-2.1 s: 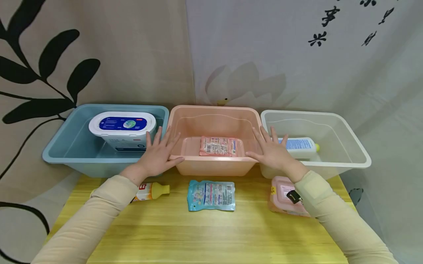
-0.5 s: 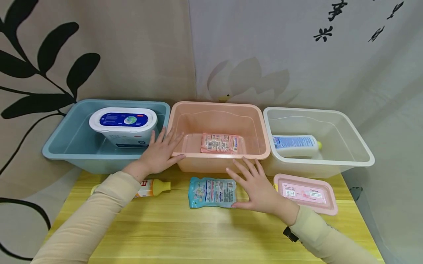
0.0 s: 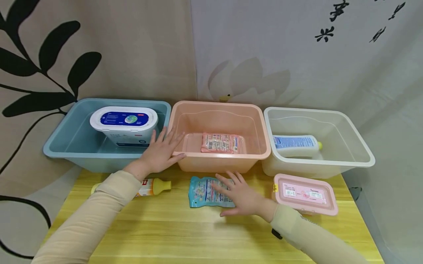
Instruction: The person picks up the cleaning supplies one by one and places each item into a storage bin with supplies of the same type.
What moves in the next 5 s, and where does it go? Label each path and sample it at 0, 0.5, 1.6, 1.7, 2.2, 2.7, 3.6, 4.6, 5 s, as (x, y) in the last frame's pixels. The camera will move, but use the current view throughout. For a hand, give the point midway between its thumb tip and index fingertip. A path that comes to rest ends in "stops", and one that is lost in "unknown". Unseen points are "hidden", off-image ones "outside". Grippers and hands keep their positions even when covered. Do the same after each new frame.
blue detergent pouch: (212, 192) (212, 192) (211, 192) (211, 192) (212, 189) (214, 187) (220, 176) (221, 146) (220, 137)
right hand: (212, 199) (205, 200) (206, 197) (206, 197) (208, 194) (212, 192) (219, 181) (221, 153) (219, 144)

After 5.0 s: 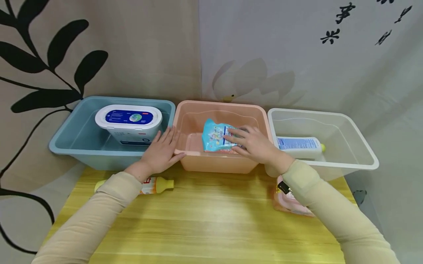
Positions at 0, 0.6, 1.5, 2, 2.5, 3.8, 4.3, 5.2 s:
blue detergent pouch: (224, 137) (219, 134) (218, 137) (219, 149) stops
right hand: (223, 143) (217, 139) (216, 142) (219, 140) (231, 137) (290, 140) (320, 142) (353, 151)

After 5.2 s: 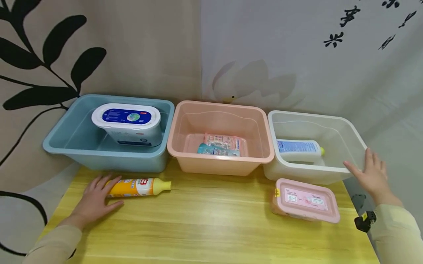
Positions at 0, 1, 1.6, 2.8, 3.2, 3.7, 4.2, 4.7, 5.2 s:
yellow dish soap bottle: (131, 188) (133, 193) (150, 191) (194, 186) (211, 182) (231, 169) (248, 157) (264, 149) (282, 141)
left hand: (119, 189) (123, 195) (140, 190) (169, 177) (182, 171) (199, 160) (217, 149) (234, 143) (255, 134)

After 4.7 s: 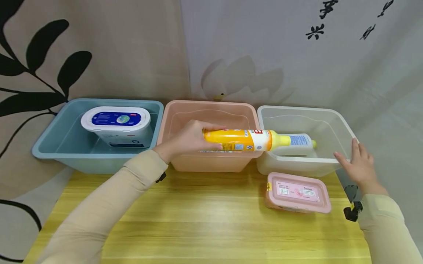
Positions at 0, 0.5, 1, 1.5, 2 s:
yellow dish soap bottle: (243, 140) (263, 132) (283, 126) (297, 123) (302, 125)
left hand: (221, 139) (242, 129) (263, 123) (283, 119) (296, 121)

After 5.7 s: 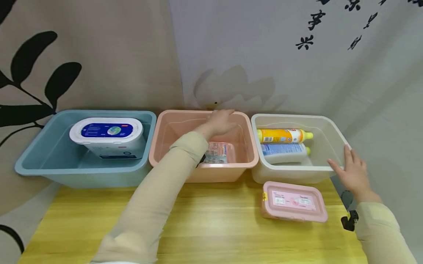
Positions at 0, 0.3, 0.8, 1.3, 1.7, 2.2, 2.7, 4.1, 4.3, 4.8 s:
left hand: (232, 116) (224, 119) (214, 123) (194, 127) (174, 127) (145, 131) (112, 137) (54, 152) stops

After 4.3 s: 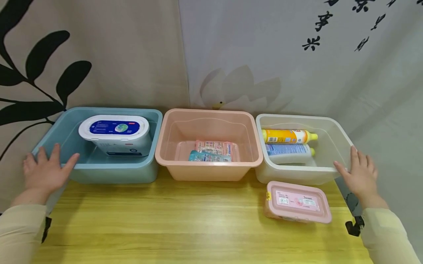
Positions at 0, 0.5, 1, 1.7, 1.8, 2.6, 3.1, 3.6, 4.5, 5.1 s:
pink lidded box: (298, 202) (298, 202) (298, 202) (298, 202) (298, 202) (298, 202) (297, 201) (296, 199) (286, 201) (272, 198)
right hand: (340, 153) (326, 163) (309, 181) (286, 198) (284, 201) (281, 205) (281, 205) (280, 204) (269, 208) (256, 204)

